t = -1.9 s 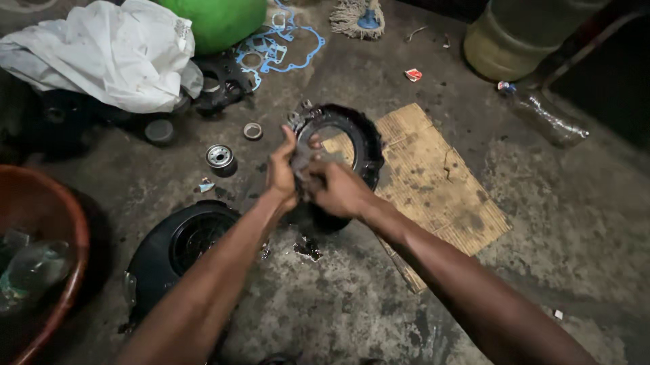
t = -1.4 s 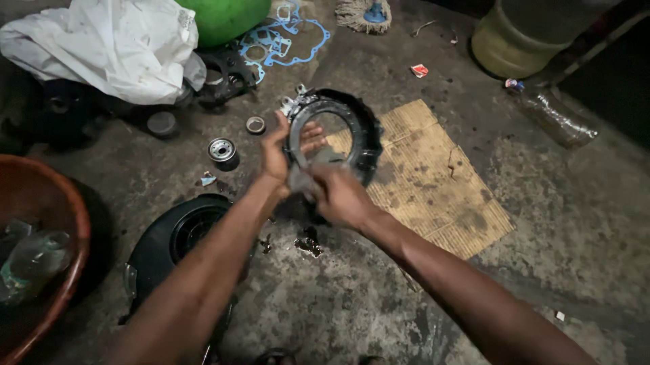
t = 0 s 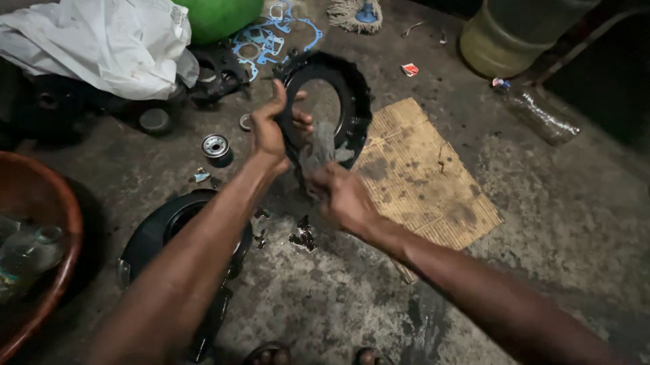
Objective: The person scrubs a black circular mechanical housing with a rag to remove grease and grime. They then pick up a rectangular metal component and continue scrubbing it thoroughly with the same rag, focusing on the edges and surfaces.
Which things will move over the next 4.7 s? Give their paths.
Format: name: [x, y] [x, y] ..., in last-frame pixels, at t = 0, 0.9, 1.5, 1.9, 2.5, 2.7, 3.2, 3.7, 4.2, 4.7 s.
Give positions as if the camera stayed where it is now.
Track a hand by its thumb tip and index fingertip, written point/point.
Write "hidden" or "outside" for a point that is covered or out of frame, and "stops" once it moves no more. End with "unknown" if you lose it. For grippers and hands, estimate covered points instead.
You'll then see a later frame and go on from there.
black circular housing: [323, 114] [308, 124] [316, 106] [312, 106] [320, 114] [335, 115] [335, 117] [325, 111] [319, 120] [320, 131]
grey rag: [319, 157] [318, 172] [329, 136] [309, 143] [312, 151] [305, 147] [315, 135] [332, 160] [350, 151] [342, 181]
left hand: [271, 83]/[303, 96] [267, 92]/[293, 112] [277, 77]/[314, 91] [259, 75]/[290, 78] [262, 98]/[287, 98] [283, 100]/[303, 104] [290, 102]/[306, 106] [270, 77]/[305, 95] [279, 63]/[307, 99] [285, 72]/[308, 114]
right hand: [319, 190]/[303, 173] [304, 213]/[296, 198] [324, 153]/[318, 122] [329, 169]/[313, 152] [333, 177]/[317, 162] [322, 149]/[308, 127] [325, 161]/[319, 148] [344, 171]/[328, 153] [372, 158]/[353, 145] [368, 183]/[338, 171]

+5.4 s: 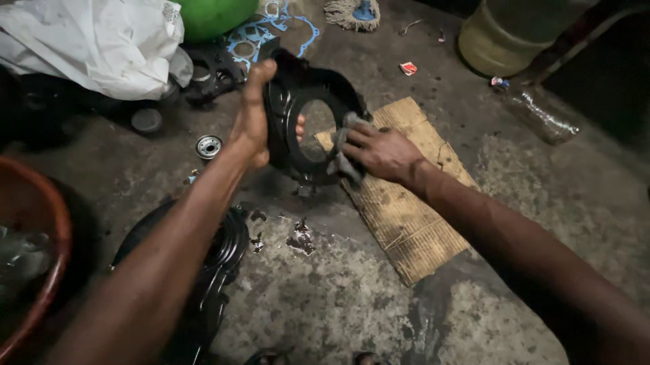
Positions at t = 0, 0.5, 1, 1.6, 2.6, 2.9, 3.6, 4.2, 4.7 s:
black circular housing: [313, 124] [306, 102] [305, 88] [328, 94] [287, 171] [282, 119] [315, 121] [323, 138] [353, 102]
grey rag: [347, 147] [305, 172] [300, 158] [384, 154] [392, 163] [383, 159] [320, 165] [352, 132] [390, 142]
left hand: [268, 64]/[299, 106] [259, 54]/[285, 90] [284, 60]/[287, 85] [350, 137]/[327, 78] [281, 206]/[306, 165] [286, 142]/[278, 130] [269, 124]/[294, 121] [275, 109]/[308, 119] [355, 121]/[331, 76]
right hand: [358, 155]/[342, 142] [339, 171]/[312, 149] [318, 140]/[302, 122] [405, 141]/[390, 136] [405, 152]/[403, 161] [406, 152]/[392, 149] [332, 188]/[331, 178] [376, 164]/[362, 124] [402, 139]/[395, 130]

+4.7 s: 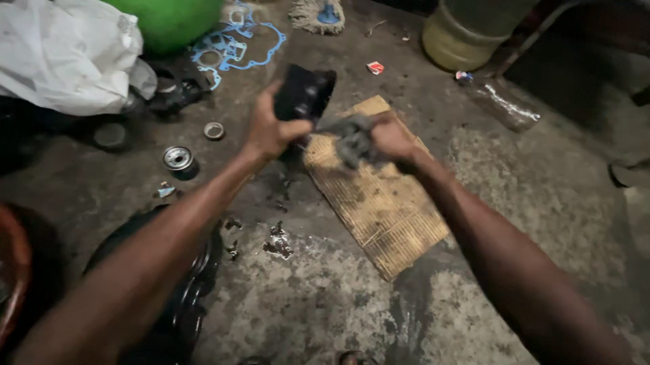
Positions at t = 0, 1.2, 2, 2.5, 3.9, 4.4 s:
black circular housing: [303, 103] [397, 143] stops
grey rag: [352, 140] [304, 134] [284, 172] [301, 174] [360, 152] [306, 130]
rectangular black metal cover: [191, 294] [191, 294] [158, 325] [150, 317] [292, 226] [294, 228]
left hand: [310, 121]/[283, 78] [267, 123]/[277, 137] [225, 255]/[224, 240] [213, 240]/[217, 235] [269, 186]/[267, 191] [307, 147]/[309, 138]
right hand: [364, 136]/[357, 127] [309, 156]/[324, 152] [290, 171]/[299, 165] [307, 176]/[315, 166] [361, 154]/[372, 159] [315, 118]/[315, 129]

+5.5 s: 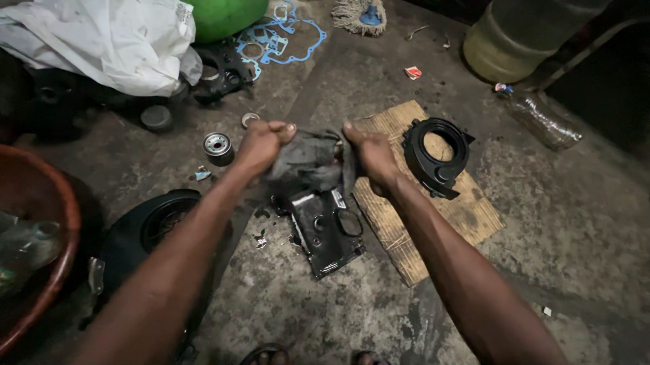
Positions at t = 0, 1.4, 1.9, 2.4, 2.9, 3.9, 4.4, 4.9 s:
grey rag: [311, 162] [310, 192] [316, 189] [324, 198] [323, 211] [338, 175] [326, 188] [334, 211]
rectangular black metal cover: [323, 227] [315, 237] [321, 236] [320, 237] [317, 235] [320, 223] [321, 228] [318, 239]
left hand: [295, 128]/[296, 129] [299, 211]/[298, 176] [298, 220]/[303, 186] [298, 218]/[307, 179] [293, 216]/[310, 171] [321, 191]/[333, 159] [313, 198]/[315, 182] [316, 209]/[309, 180]
right hand: [346, 126]/[340, 145] [317, 212]/[304, 184] [325, 217]/[311, 192] [336, 235]/[313, 211] [331, 251]/[310, 228] [331, 177]/[332, 161] [321, 203]/[316, 176] [340, 188]/[339, 189]

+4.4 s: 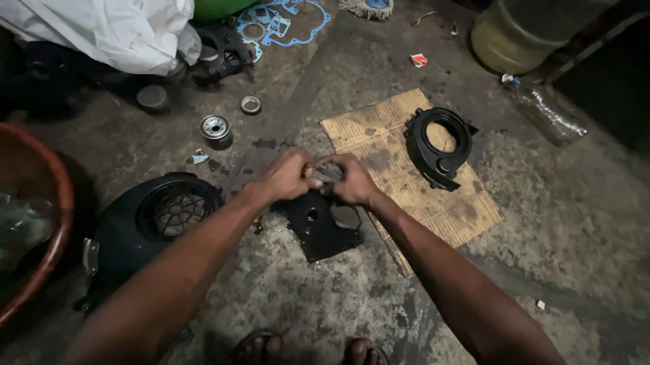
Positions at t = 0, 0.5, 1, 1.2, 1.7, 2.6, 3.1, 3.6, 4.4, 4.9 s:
grey rag: [327, 176] [333, 199] [321, 170] [324, 177] [326, 175] [335, 153] [329, 152] [329, 157] [339, 142] [327, 170]
rectangular black metal cover: [321, 217] [317, 228] [315, 223] [315, 225] [315, 219] [310, 180] [307, 184] [307, 183] [319, 173] [319, 231]
left hand: [313, 186]/[315, 169] [316, 197]/[309, 167] [315, 201]/[309, 163] [315, 199]/[309, 162] [314, 197]/[311, 163] [332, 186]/[332, 112] [332, 193]/[324, 112] [334, 191]/[320, 113] [334, 194]/[322, 117] [325, 213]/[308, 147]
right hand: [321, 191]/[317, 164] [340, 176]/[339, 178] [318, 170]/[321, 164] [325, 173]/[326, 173] [322, 165]/[330, 160] [333, 156]/[339, 127] [321, 139]/[336, 123] [329, 150]/[326, 127] [345, 106]/[350, 112] [324, 166]/[331, 160]

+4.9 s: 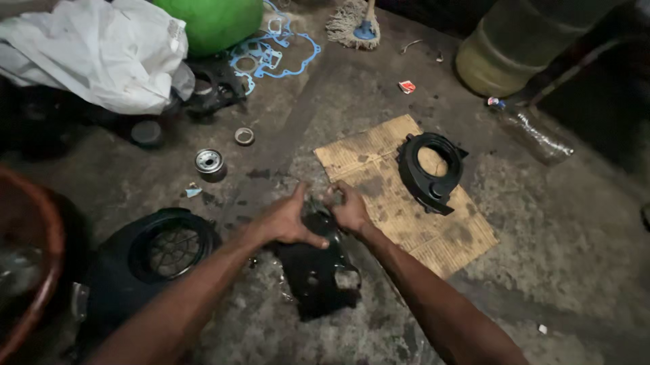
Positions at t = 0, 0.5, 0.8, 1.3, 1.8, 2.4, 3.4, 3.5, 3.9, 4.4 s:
grey rag: [325, 201] [327, 152] [334, 165] [344, 165] [332, 169] [322, 188] [345, 171] [348, 165] [360, 140] [325, 167]
rectangular black metal cover: [318, 264] [312, 187] [312, 194] [311, 197] [313, 201] [305, 198] [316, 190] [320, 189] [316, 189] [310, 199]
left hand: [324, 246]/[306, 179] [319, 201]/[304, 158] [318, 214]/[307, 174] [317, 218]/[313, 168] [317, 221]/[309, 180] [316, 213]/[308, 175] [322, 208]/[318, 161] [323, 210]/[321, 161] [320, 209]/[311, 155] [322, 212]/[304, 144]
right hand: [323, 196]/[329, 191] [332, 142]/[332, 137] [317, 162]/[327, 157] [370, 131]/[366, 147] [320, 168]/[323, 162] [323, 169]/[330, 152] [347, 172]/[345, 157] [347, 166]/[347, 156] [377, 130]/[373, 137] [321, 178]/[327, 155]

